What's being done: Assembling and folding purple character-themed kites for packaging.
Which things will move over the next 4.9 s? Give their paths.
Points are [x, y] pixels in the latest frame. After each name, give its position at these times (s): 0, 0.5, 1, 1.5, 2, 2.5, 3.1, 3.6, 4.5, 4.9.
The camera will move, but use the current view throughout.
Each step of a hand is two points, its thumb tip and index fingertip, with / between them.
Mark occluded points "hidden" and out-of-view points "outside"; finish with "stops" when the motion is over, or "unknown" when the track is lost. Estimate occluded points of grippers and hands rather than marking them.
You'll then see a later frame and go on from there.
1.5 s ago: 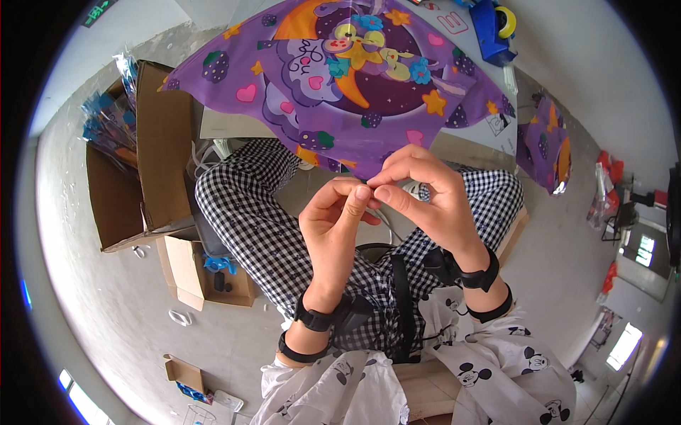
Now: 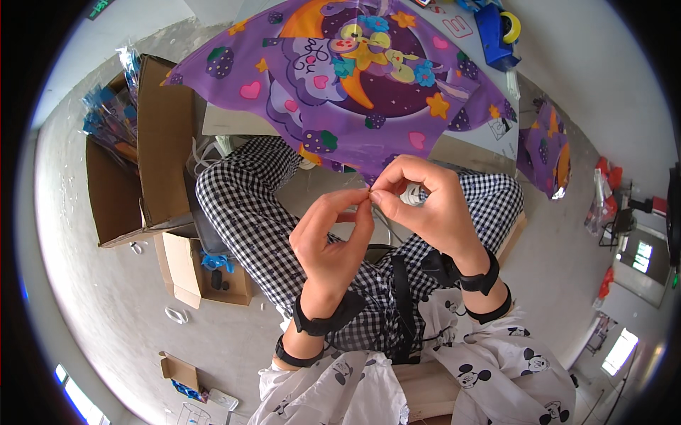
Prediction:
purple cartoon character kite: [346, 72] [341, 69] [337, 66] [341, 67] [342, 68] [341, 69] [342, 69] [341, 70] [442, 76] [456, 87]
left hand: [365, 205]/[362, 192] [363, 197]/[356, 181] [349, 187]/[347, 189] [355, 191]/[361, 177] [369, 198]/[358, 184] [357, 195]/[358, 188] [365, 201]/[354, 192] [365, 205]/[354, 193] [200, 199]/[190, 185] [148, 169]/[141, 157]
right hand: [378, 196]/[378, 190] [379, 192]/[377, 185] [372, 194]/[364, 165] [378, 182]/[376, 169] [379, 195]/[365, 175] [378, 196]/[366, 179] [377, 196]/[374, 188] [376, 200]/[378, 194] [627, 113]/[617, 100] [613, 140]/[610, 135]

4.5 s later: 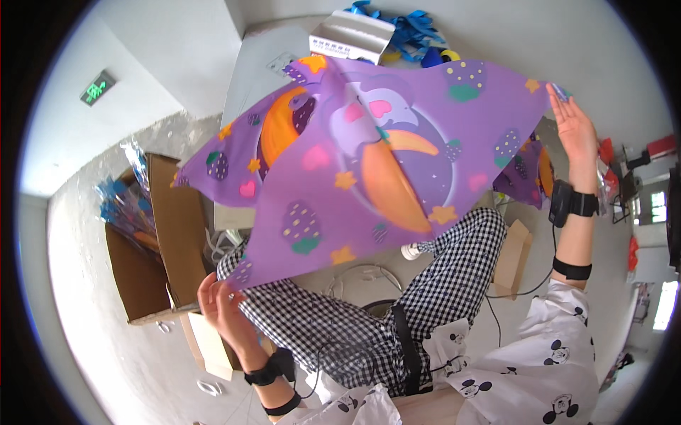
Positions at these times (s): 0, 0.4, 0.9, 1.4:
purple cartoon character kite: [378, 159] [398, 158] [430, 144] [349, 183]
left hand: [223, 284]/[213, 273] [175, 261]/[167, 251] [341, 315]/[341, 305] [474, 275]/[482, 257]
right hand: [572, 95]/[560, 88] [575, 125]/[572, 122] outside [236, 116]/[228, 101]

